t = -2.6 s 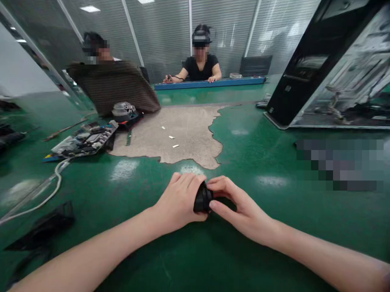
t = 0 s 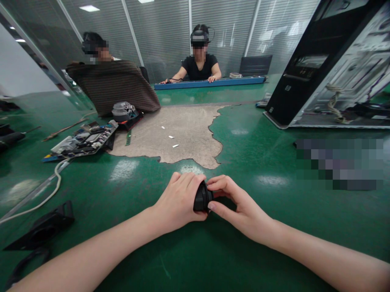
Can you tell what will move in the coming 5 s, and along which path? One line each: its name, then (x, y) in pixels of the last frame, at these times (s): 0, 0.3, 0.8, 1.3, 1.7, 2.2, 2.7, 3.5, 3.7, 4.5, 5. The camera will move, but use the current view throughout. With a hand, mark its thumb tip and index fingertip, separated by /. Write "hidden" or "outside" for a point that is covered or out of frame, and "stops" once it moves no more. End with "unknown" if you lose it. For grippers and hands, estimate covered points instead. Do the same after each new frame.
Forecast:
right hand: (212, 204)/(209, 192) (211, 206)/(207, 189) (210, 203)/(207, 186) (212, 203)/(209, 193) (212, 208)/(207, 192) (213, 206)/(206, 190) (213, 206)/(207, 188) (213, 208)/(207, 192) (215, 207)/(211, 200) (213, 205)/(209, 195) (215, 207)/(210, 198)

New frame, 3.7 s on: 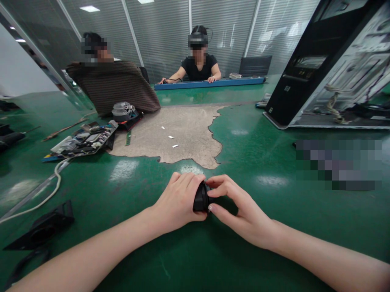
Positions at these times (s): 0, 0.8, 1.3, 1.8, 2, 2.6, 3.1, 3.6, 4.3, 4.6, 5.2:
right hand: (214, 207)/(211, 200) (212, 205)/(209, 195) (214, 207)/(209, 198) (212, 207)/(206, 190) (214, 208)/(209, 199) (215, 210)/(209, 196) (213, 207)/(207, 191) (212, 206)/(206, 189) (211, 209)/(207, 191) (212, 205)/(210, 194) (212, 207)/(210, 198)

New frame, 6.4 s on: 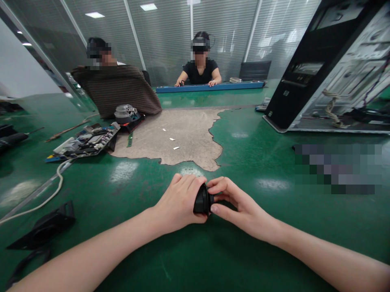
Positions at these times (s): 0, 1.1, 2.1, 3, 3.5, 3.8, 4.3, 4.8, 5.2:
right hand: (213, 208)/(211, 197) (214, 213)/(210, 196) (212, 207)/(209, 190) (214, 212)/(210, 195) (213, 210)/(208, 191) (214, 206)/(212, 197) (214, 210)/(210, 196) (214, 214)/(209, 193) (212, 207)/(207, 187)

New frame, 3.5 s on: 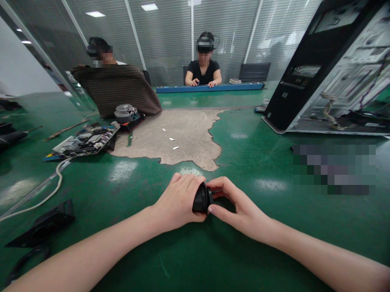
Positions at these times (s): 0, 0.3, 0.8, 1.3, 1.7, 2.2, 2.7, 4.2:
right hand: (211, 208)/(207, 190) (213, 204)/(210, 196) (212, 209)/(208, 195) (212, 212)/(207, 192) (211, 205)/(206, 186) (212, 205)/(208, 193) (212, 210)/(210, 199) (207, 207)/(208, 193)

